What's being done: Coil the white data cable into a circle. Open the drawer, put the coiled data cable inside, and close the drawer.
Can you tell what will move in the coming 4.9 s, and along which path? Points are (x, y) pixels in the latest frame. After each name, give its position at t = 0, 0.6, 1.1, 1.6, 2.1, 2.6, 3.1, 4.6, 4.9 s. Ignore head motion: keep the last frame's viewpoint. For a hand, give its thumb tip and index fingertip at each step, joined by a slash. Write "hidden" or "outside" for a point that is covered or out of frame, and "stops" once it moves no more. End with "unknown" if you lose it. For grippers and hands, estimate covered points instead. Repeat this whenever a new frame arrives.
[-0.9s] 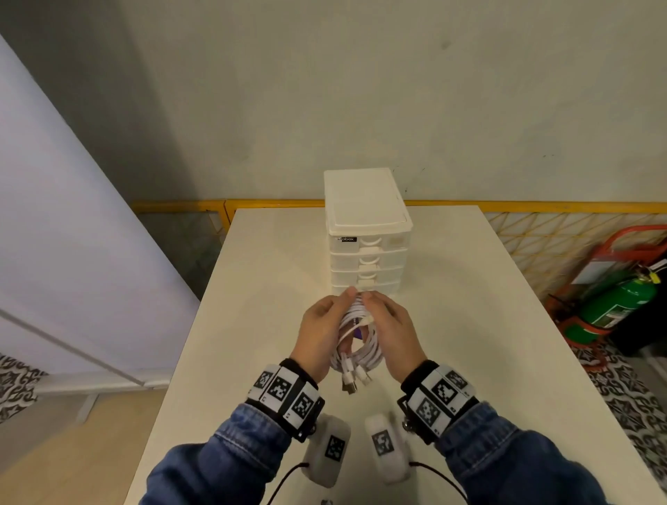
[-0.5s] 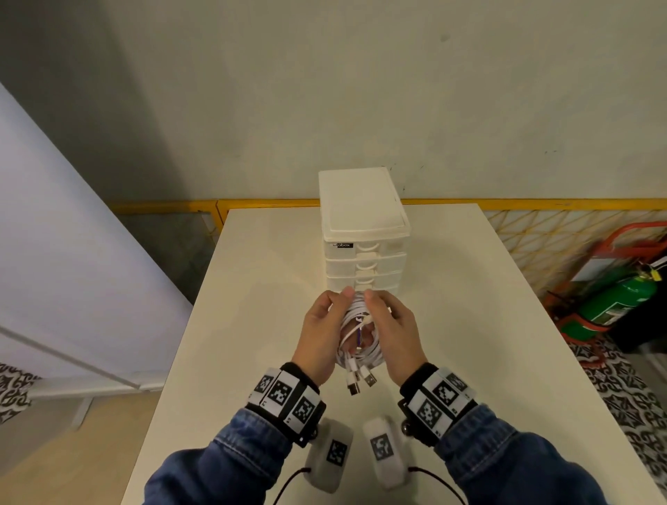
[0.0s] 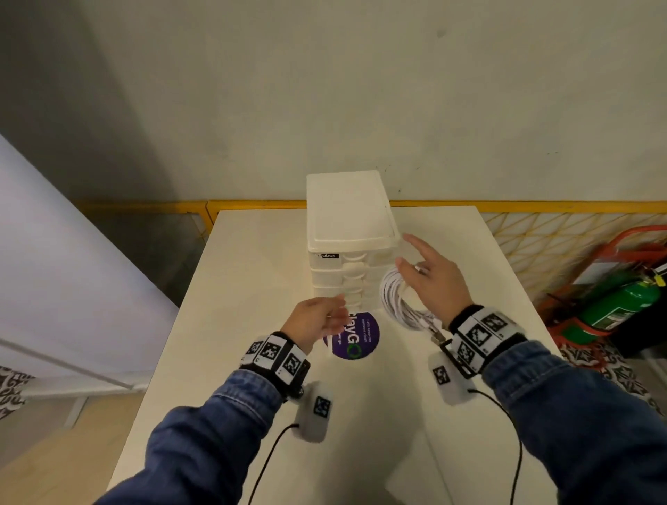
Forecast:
coiled white data cable: (406, 302) (428, 287) (419, 276) (410, 280) (409, 285) (406, 292) (356, 316) (353, 318) (353, 312)
clear plastic drawer: (350, 291) (353, 293) (353, 302) (355, 321) (358, 336) (354, 326) (354, 326) (352, 328) (352, 323)
left hand: (345, 299)/(346, 304) (357, 294)/(358, 298) (355, 309)/(356, 313) (353, 353)/(358, 356) (356, 373)/(358, 377) (351, 327)/(346, 342) (381, 348)/(346, 296) (331, 226)/(306, 221) (330, 225)/(316, 223)
right hand: (399, 259)/(401, 236) (403, 256)/(394, 226) (395, 245)/(394, 234) (394, 247)/(394, 234) (397, 249)/(396, 234) (404, 253)/(410, 246) (359, 285)/(351, 303) (355, 376)/(361, 307) (361, 368)/(363, 302)

